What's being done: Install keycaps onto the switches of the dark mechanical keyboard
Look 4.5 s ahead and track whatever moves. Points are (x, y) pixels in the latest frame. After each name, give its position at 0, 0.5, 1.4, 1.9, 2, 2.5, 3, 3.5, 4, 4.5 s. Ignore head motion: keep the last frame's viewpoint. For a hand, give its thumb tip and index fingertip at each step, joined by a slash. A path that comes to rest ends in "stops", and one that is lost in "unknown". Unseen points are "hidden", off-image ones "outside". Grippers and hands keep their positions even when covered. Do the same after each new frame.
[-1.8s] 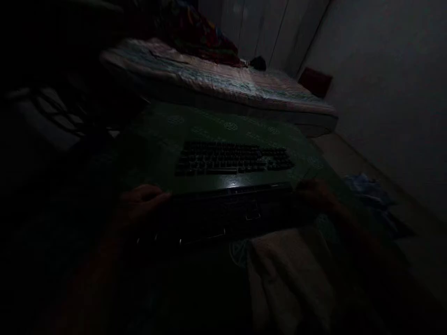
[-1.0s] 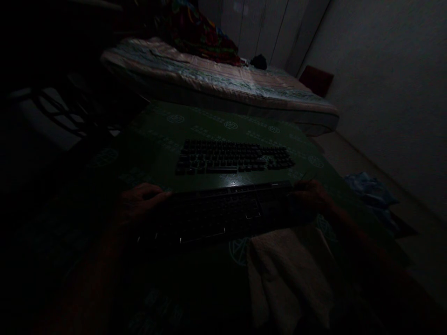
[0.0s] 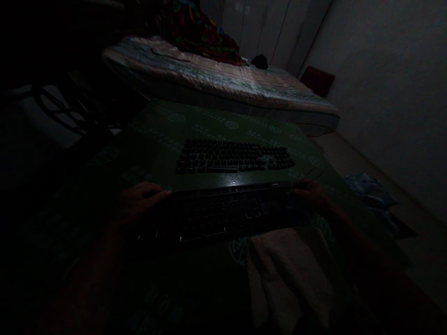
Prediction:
right hand: (293, 193)/(290, 192) (292, 191)/(290, 191) (287, 191)/(285, 191) (288, 196)/(286, 195) (289, 195)/(287, 194) (285, 199)/(282, 199) (285, 199)/(283, 198) (287, 196)/(285, 195) (290, 198)/(288, 198) (291, 198)/(291, 197)

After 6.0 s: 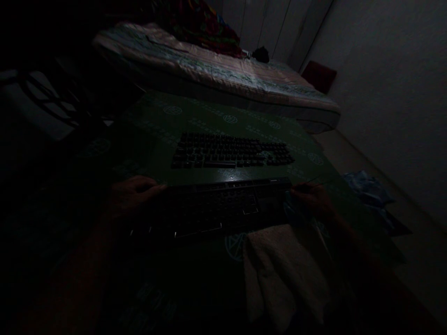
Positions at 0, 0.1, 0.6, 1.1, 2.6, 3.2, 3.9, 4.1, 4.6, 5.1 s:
small blue cleaning cloth: (292, 202) (294, 204) (296, 201) (297, 203) (301, 210) (292, 205) stops
right hand: (291, 192)/(293, 193) (291, 194)/(292, 196) (296, 190)/(297, 190) (295, 192)/(297, 194) (299, 199)/(301, 199) (292, 203)/(291, 203) stops

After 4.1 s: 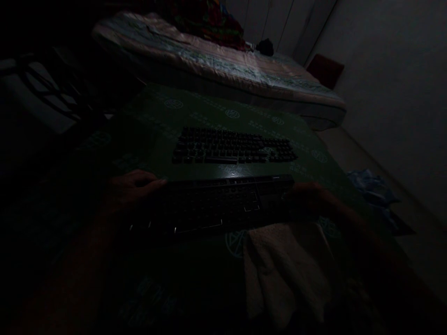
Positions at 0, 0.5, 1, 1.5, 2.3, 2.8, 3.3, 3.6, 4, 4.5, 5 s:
small blue cleaning cloth: (291, 201) (291, 201) (292, 201) (300, 201) (316, 213) (325, 229) (299, 262) (299, 279) (297, 291) (302, 303) (300, 303)
left hand: (166, 182)/(160, 185) (165, 183)/(158, 185) (165, 182)/(159, 184) (165, 182)/(159, 184) (166, 181)/(160, 183) (166, 177)/(161, 178) (298, 261)/(282, 248) (295, 281)/(292, 249) (290, 288)/(286, 252) (286, 282)/(287, 267) (286, 270)/(281, 265)
right hand: (292, 201)/(288, 201) (292, 203)/(288, 203) (294, 201)/(291, 201) (300, 197)/(297, 198) (313, 200)/(315, 198) (325, 211)/(324, 214) (294, 233)/(290, 235) (292, 251)/(291, 245) (289, 261)/(293, 256) (291, 266)/(291, 259) (295, 263)/(292, 258)

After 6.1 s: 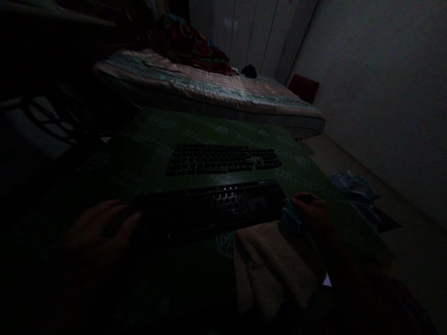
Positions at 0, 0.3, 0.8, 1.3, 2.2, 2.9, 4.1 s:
black keyboard base without keycaps: (208, 211) (209, 211) (209, 212) (209, 213) (215, 213) (219, 201) (222, 201)
small blue cleaning cloth: (291, 215) (279, 209) (280, 213) (284, 219) (285, 216) (279, 191) (225, 205)
left hand: (134, 214)/(131, 208) (148, 203)/(140, 197) (153, 207)/(145, 199) (154, 207)/(145, 198) (159, 209)/(147, 199) (166, 196)/(158, 188) (178, 204)/(173, 188)
right hand: (291, 199)/(292, 200) (278, 193)/(279, 195) (280, 197)/(280, 199) (282, 202)/(284, 204) (290, 198)/(292, 200) (285, 180)/(286, 181) (226, 206)/(220, 204)

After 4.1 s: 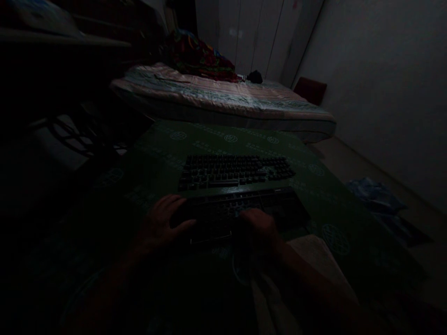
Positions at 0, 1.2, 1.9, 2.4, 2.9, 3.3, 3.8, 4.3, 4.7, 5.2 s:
small blue cleaning cloth: (241, 221) (229, 224) (237, 205) (198, 207) (204, 201) (239, 195) (272, 190) (274, 189) (290, 186) (301, 191)
left hand: (193, 221)/(187, 202) (185, 213)/(184, 203) stops
right hand: (242, 223)/(236, 221) (232, 229)/(225, 228) (241, 203)/(236, 202) (198, 207)/(199, 207) (204, 199)/(204, 199) (238, 194)/(237, 192) (271, 190)/(268, 186) (276, 189)/(273, 187) (291, 181)/(286, 179) (299, 186)/(295, 185)

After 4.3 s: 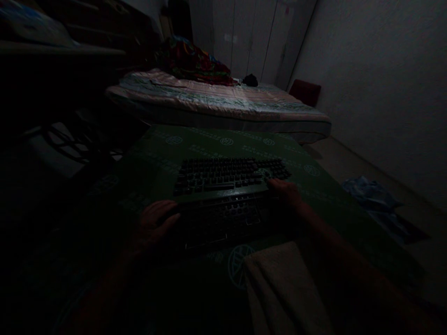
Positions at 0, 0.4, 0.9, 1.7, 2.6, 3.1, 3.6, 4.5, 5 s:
small blue cleaning cloth: (270, 191) (286, 187) (297, 192) (309, 220) (290, 221) (261, 227) (267, 224) (269, 215) (270, 209)
right hand: (272, 191)/(269, 189) (287, 182)/(282, 180) (294, 187)/(290, 186) (310, 215)/(305, 212) (294, 222)/(287, 217) (266, 230)/(259, 226) (274, 226)/(266, 220) (271, 220)/(264, 215) (272, 213)/(266, 210)

